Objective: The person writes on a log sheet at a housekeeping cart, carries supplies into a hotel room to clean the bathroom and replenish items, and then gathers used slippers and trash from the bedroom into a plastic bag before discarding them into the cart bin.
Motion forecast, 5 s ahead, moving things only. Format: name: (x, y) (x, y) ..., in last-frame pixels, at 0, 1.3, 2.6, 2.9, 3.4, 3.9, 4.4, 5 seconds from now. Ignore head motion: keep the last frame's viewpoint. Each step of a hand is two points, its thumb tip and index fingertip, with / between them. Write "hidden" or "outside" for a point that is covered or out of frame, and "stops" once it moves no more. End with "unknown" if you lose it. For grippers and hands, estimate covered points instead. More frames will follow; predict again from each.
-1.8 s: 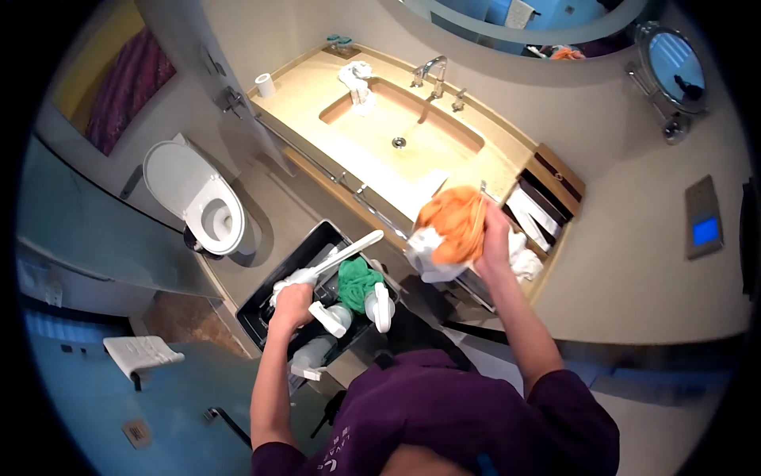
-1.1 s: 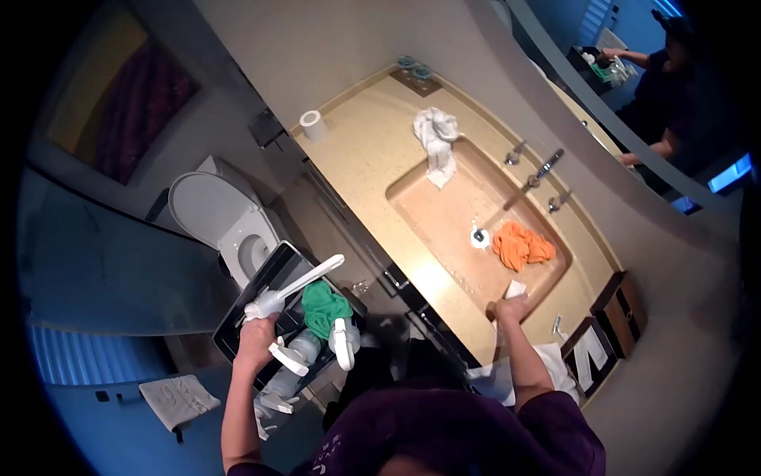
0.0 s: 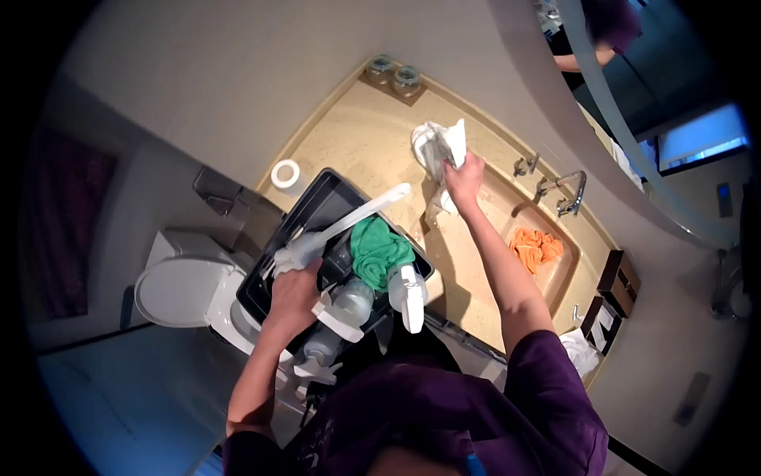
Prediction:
black cleaning caddy with supplies: (333, 271) (358, 197) stops
small white towel: (430, 152) (502, 245) (442, 240) stops
white dental kit wrapper: (453, 145) (562, 267) (392, 322) (443, 322) (445, 361) (446, 362) (433, 427) (410, 407)
toilet paper roll: (287, 175) (287, 175) (242, 317) (312, 348) (431, 399) (405, 415) (385, 469) (342, 472)
left hand: (320, 297)/(317, 262) (376, 177)/(365, 150) (222, 305)/(246, 285) (295, 334)/(313, 309) (425, 394)/(422, 358) (359, 381)/(383, 354) (331, 388)/(381, 352) (319, 399)/(358, 356)
right hand: (444, 164)/(462, 148) (538, 267)/(542, 259) (419, 276)/(409, 270) (438, 320)/(435, 311) (428, 365)/(417, 340) (424, 363)/(420, 351) (450, 409)/(419, 410) (403, 389)/(395, 386)

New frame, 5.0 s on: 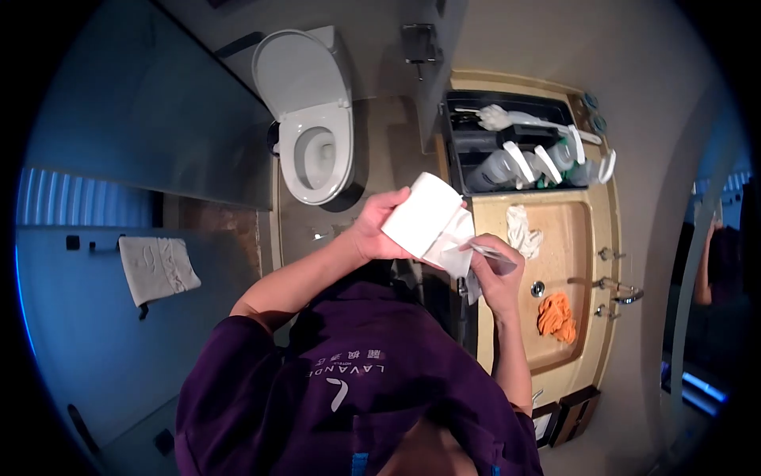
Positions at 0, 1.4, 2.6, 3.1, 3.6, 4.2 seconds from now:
small white towel: (522, 233) (522, 233) (522, 233) (522, 233) (522, 233) (526, 249)
white dental kit wrapper: (485, 259) (374, 207) (499, 154) (519, 277) (490, 414) (523, 423)
toilet paper roll: (422, 215) (357, 119) (429, 49) (500, 73) hidden hidden
left hand: (406, 186)/(457, 201) (390, 169)/(414, 177) (406, 75)/(415, 77) (418, 192)/(417, 198) (521, 315)/(527, 306) (516, 250)/(523, 238)
right hand: (466, 257)/(465, 247) (405, 211)/(378, 180) (495, 146)/(481, 156) (525, 272)/(504, 271) (498, 408)/(492, 402) (518, 423)/(524, 423)

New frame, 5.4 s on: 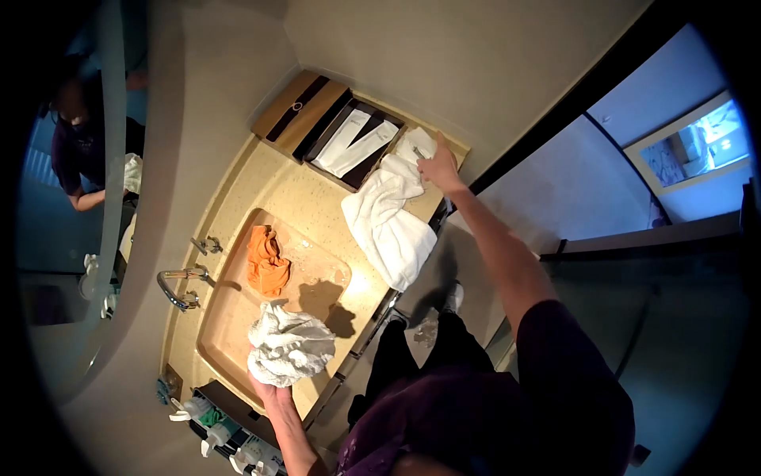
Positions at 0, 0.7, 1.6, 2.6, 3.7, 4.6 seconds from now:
small white towel: (289, 344) (483, 297) (577, 127) (563, 107) (406, 17) (135, 67)
white dental kit wrapper: (420, 156) (542, 256) (627, 206) (612, 118) outside (227, 0)
crumpled white tissue: (416, 144) (537, 238) (623, 188) (605, 105) outside (224, 11)
left hand: (252, 345)/(261, 330) (464, 284)/(469, 262) (566, 109)/(568, 113) (549, 100)/(549, 96) (398, 20)/(390, 18) (141, 63)/(132, 77)
right hand: (422, 158)/(433, 142) (538, 254)/(537, 251) (623, 199)/(622, 199) (611, 118)/(610, 113) outside (232, 4)/outside

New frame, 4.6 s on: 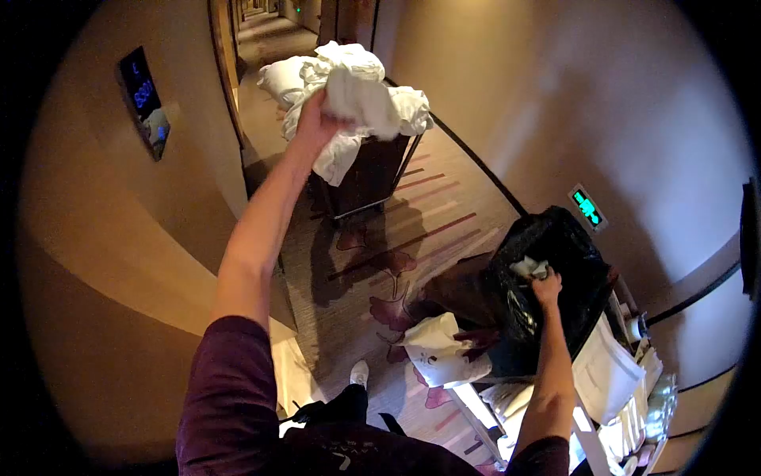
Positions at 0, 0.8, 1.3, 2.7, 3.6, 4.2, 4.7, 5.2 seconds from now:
left hand: (343, 107)/(341, 99) outside outside unknown
right hand: (527, 278)/(545, 266) (546, 253)/(547, 243) outside unknown

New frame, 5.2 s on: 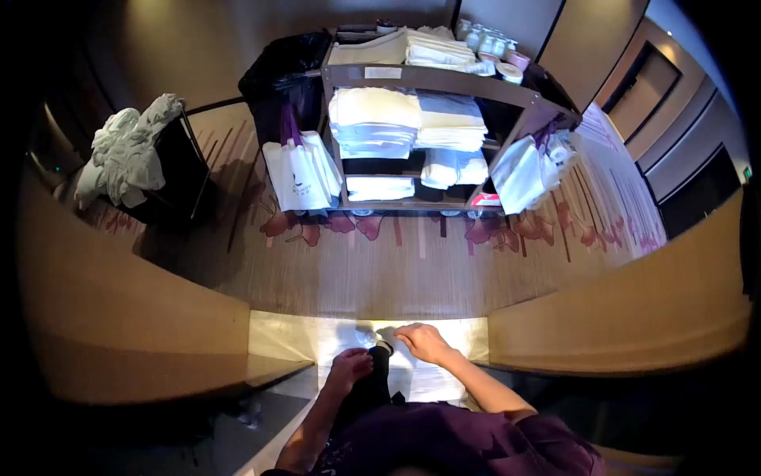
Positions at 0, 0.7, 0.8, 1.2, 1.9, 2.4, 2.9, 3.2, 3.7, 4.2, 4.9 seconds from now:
clear water bottle: hidden hidden hidden hidden hidden hidden (369, 328) (404, 398) outside outside hidden
left hand: (364, 357)/(366, 351) (285, 282)/(286, 280) (281, 283)/(281, 281) (301, 237)/(304, 238) (336, 268)/(343, 272) (317, 273)/(319, 276) (397, 360)/(385, 372) (423, 389)/(390, 407) outside outside unknown
right hand: (399, 335)/(397, 333) (303, 127)/(306, 122) (308, 134)/(313, 132) (308, 180)/(312, 180) (346, 190)/(349, 187) (326, 189)/(330, 185) (383, 321)/(365, 321) (406, 386)/(392, 403) outside outside unknown

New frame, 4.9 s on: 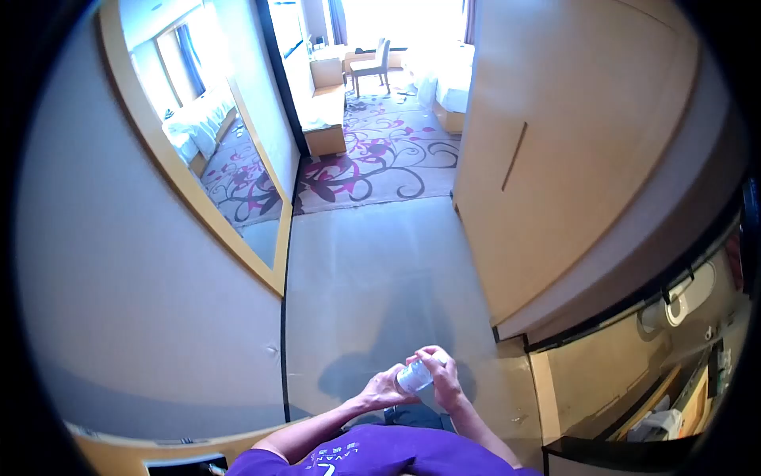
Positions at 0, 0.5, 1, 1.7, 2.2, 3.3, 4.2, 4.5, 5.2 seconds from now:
clear water bottle: (411, 380) (367, 211) (376, 130) (364, 82) (369, 60) (364, 44) (348, 34) (346, 35) (344, 38)
left hand: (417, 399)/(408, 374) (376, 229)/(374, 221) (378, 138)/(380, 134) (368, 89)/(366, 89) (371, 64)/(372, 64) (367, 46)/(365, 47) (347, 43)/(346, 42) (324, 50)/(323, 48) (326, 36)/(323, 37)
right hand: (421, 354)/(419, 352) (361, 186)/(361, 189) (371, 122)/(374, 123) (359, 75)/(361, 77) (365, 56)/(367, 57) (361, 41)/(362, 41) (348, 35)/(346, 34) stops

